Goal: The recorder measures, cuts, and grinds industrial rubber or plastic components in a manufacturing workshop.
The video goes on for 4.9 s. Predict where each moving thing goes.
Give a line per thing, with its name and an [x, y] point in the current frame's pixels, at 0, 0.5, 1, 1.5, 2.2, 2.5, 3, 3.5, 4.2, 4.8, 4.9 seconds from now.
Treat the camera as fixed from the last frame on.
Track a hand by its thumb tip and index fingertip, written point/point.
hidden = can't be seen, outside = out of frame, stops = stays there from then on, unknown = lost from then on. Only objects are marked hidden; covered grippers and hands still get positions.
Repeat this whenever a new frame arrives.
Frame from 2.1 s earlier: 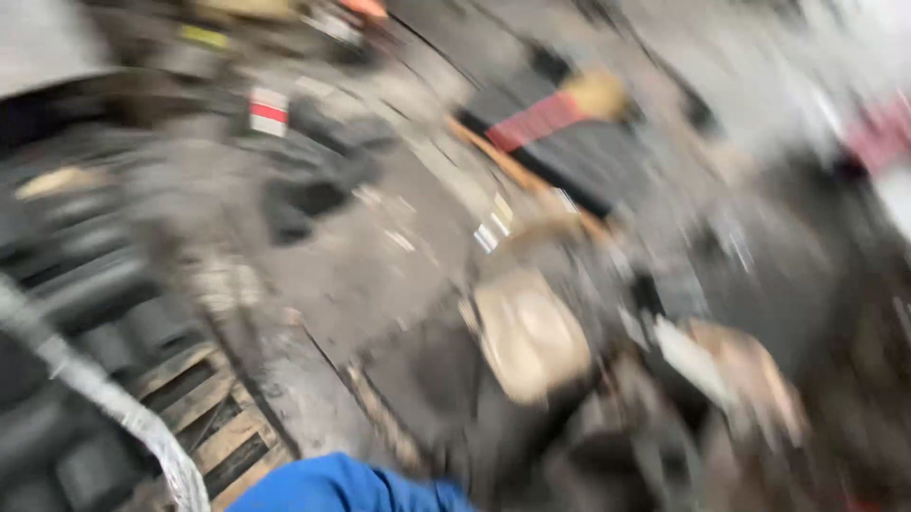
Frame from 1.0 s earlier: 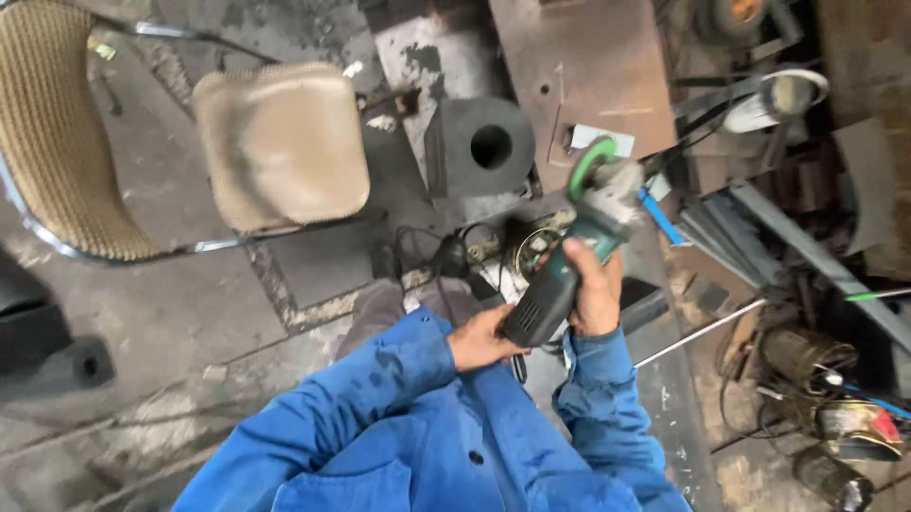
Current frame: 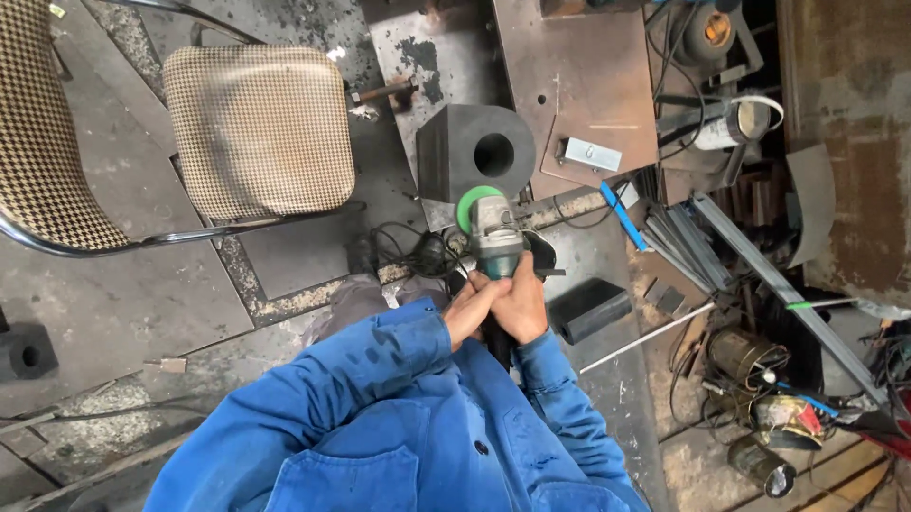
angle grinder with green disc: [498, 250] [498, 243] [511, 237] [509, 232] [495, 229] [490, 230] [552, 226] [585, 237] [492, 225] [481, 224] [480, 224]
left hand: [503, 282]/[500, 277] [503, 275]/[509, 277] [514, 270]/[523, 273] [514, 267]/[525, 264] [504, 266]/[506, 263] [498, 261]/[506, 255] [556, 265]/[561, 276] [549, 282]/[556, 293] [499, 264]/[512, 259] [496, 260]/[507, 255] [493, 260]/[506, 252]
right hand: [474, 272]/[512, 260] [474, 267]/[515, 259] [484, 261]/[526, 255] [478, 254]/[521, 243] [472, 255]/[517, 239] [480, 259]/[516, 237] unknown

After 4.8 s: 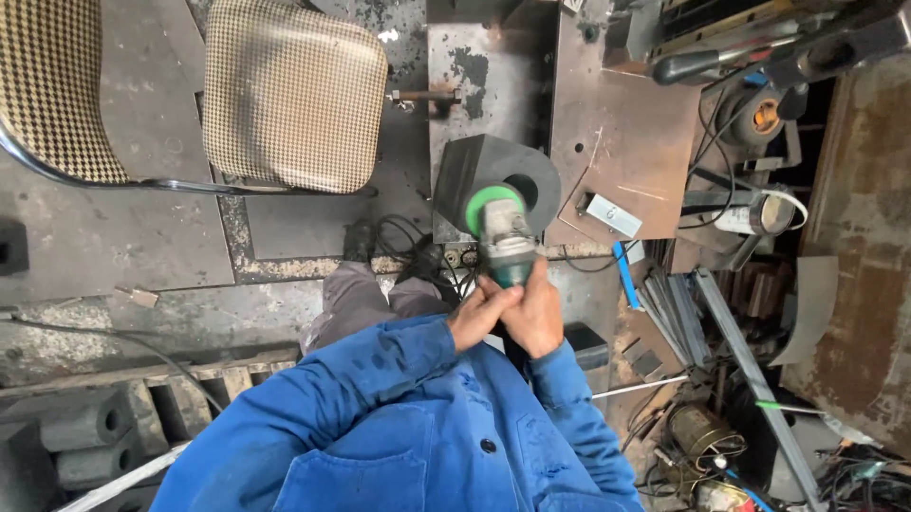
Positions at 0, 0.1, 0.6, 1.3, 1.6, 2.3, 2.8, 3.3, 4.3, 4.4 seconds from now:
angle grinder with green disc: [510, 255] [509, 255] [519, 261] [515, 253] [510, 253] [513, 255] [508, 254] [513, 241] [526, 249] [529, 243]
left hand: [519, 293]/[528, 287] [517, 292]/[528, 284] [521, 296]/[532, 293] [519, 291]/[529, 290] [518, 289]/[525, 294] [519, 291]/[528, 294] [516, 285]/[522, 286] [519, 274]/[528, 274] [525, 280]/[521, 285] [531, 278]/[528, 284]
right hand: [486, 280]/[529, 265] [483, 283]/[528, 262] [488, 285]/[531, 265] [487, 282]/[530, 273] [484, 280]/[526, 265] [487, 282]/[526, 270] [485, 277]/[526, 261] [485, 265]/[527, 254] [495, 270]/[530, 261] [499, 264]/[534, 256]

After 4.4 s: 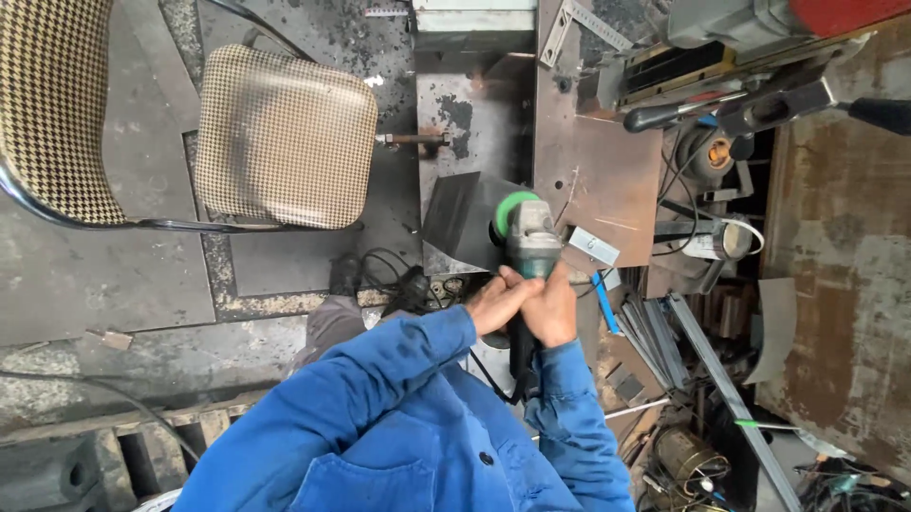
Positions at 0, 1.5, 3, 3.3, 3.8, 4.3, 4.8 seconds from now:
angle grinder with green disc: [534, 249] [511, 255] [547, 300] [492, 287] [526, 294] [535, 291] [534, 297]
left hand: [536, 284]/[533, 289] [518, 292]/[512, 298] [546, 336]/[541, 333] [500, 328]/[498, 330] [528, 331]/[518, 339] [532, 329]/[524, 332] [533, 329]/[527, 332]
right hand: [505, 271]/[539, 262] [490, 284]/[532, 269] [524, 321]/[560, 320] [481, 321]/[522, 303] [503, 317]/[544, 309] stops

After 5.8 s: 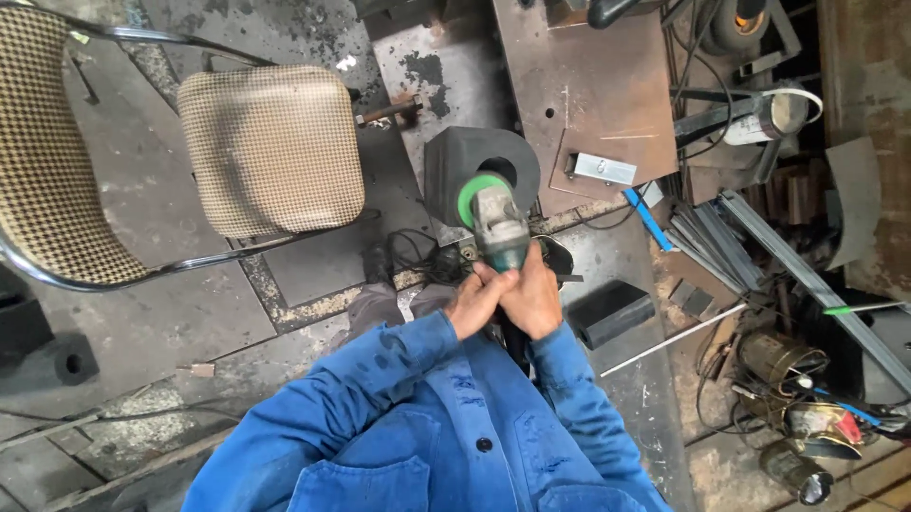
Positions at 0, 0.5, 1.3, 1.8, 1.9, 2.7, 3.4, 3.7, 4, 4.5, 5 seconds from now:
angle grinder with green disc: [503, 238] [525, 241] [518, 215] [478, 250] [481, 248] [502, 256] [507, 260] [501, 260] [490, 256] [493, 258] [509, 258]
left hand: [510, 276]/[511, 280] [529, 279]/[529, 283] [522, 248]/[523, 262] [490, 284]/[492, 297] [490, 284]/[495, 301] [509, 291]/[518, 296] [514, 297]/[513, 300] [508, 297]/[516, 301] [503, 296]/[512, 297] [505, 298]/[513, 297] [517, 296]/[527, 297]
right hand: [478, 269]/[519, 250] [497, 268]/[541, 263] [493, 244]/[532, 224] [461, 280]/[500, 257] [463, 282]/[500, 258] [477, 287]/[518, 262] [479, 288]/[522, 273] [474, 291]/[516, 274] [469, 287]/[512, 266] [473, 288]/[518, 262] [484, 284]/[529, 271]

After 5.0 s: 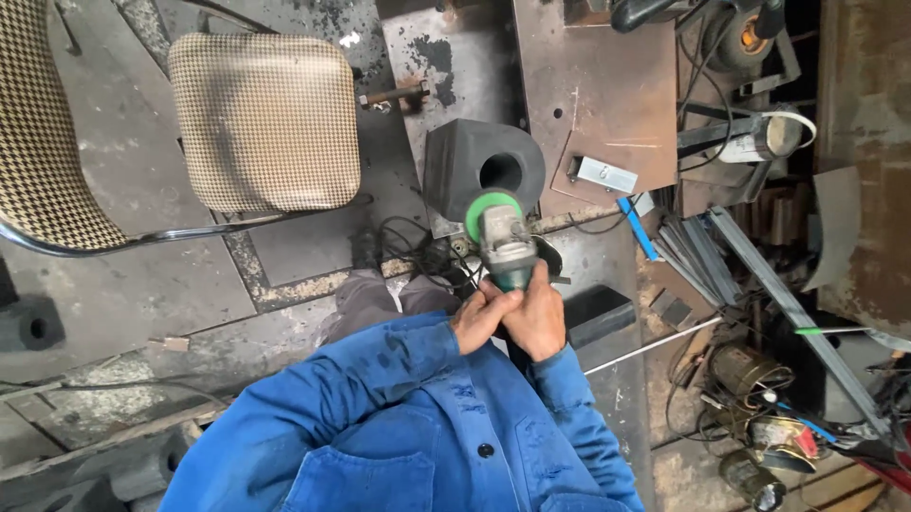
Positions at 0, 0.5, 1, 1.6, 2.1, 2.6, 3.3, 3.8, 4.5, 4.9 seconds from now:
angle grinder with green disc: [510, 257] [500, 247] [502, 240] [511, 240] [507, 230] [513, 217] [514, 202] [507, 197] [492, 211] [496, 213]
left hand: [515, 297]/[525, 297] [510, 285]/[514, 293] [512, 279]/[514, 287] [517, 273]/[520, 279] [515, 265]/[519, 266] [521, 255]/[524, 268] [524, 241]/[525, 245] [519, 237]/[525, 243] [512, 241]/[513, 243] [516, 249]/[520, 244]
right hand: [484, 282]/[529, 272] [479, 276]/[520, 257] [481, 270]/[523, 251] [483, 263]/[522, 245] [481, 256]/[522, 235] [486, 243]/[526, 231] [488, 234]/[528, 213] [481, 233]/[527, 208] [475, 238]/[516, 203] [480, 242]/[522, 206]

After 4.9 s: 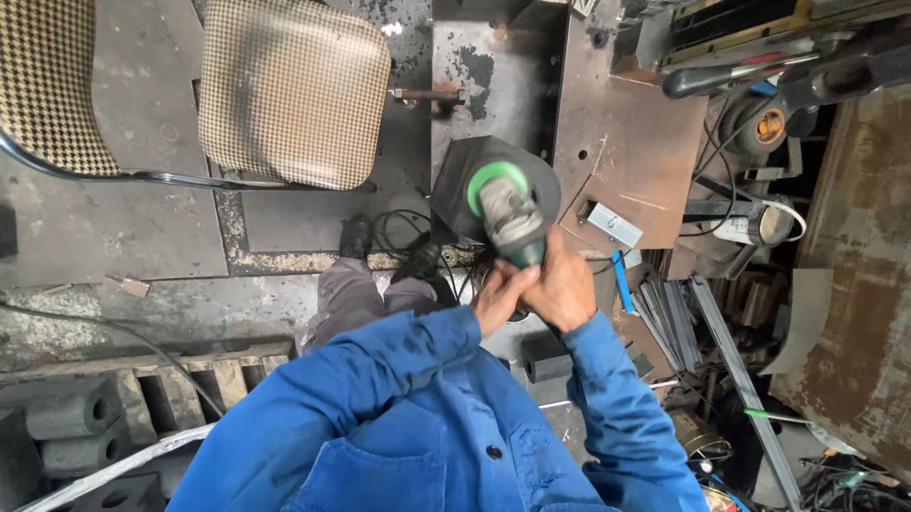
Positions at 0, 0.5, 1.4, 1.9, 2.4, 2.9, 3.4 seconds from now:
angle grinder with green disc: [517, 232] [502, 267] [521, 272] [593, 284] [593, 309] [533, 265] [525, 257]
dark D-shaped rubber block with hole: [492, 186] [492, 186] [492, 186] [492, 186] [512, 156] [487, 162] [487, 162]
left hand: [532, 270]/[534, 265] [523, 305]/[526, 316] [540, 308]/[540, 313] [487, 210]/[483, 202] [526, 139]/[520, 102] [487, 277]/[487, 286] [523, 286]/[517, 302]
right hand: [502, 260]/[547, 228] [498, 301]/[530, 264] [512, 304]/[543, 267] [558, 303]/[589, 288] [559, 325]/[590, 315] [513, 294]/[554, 272] [512, 287]/[542, 270]

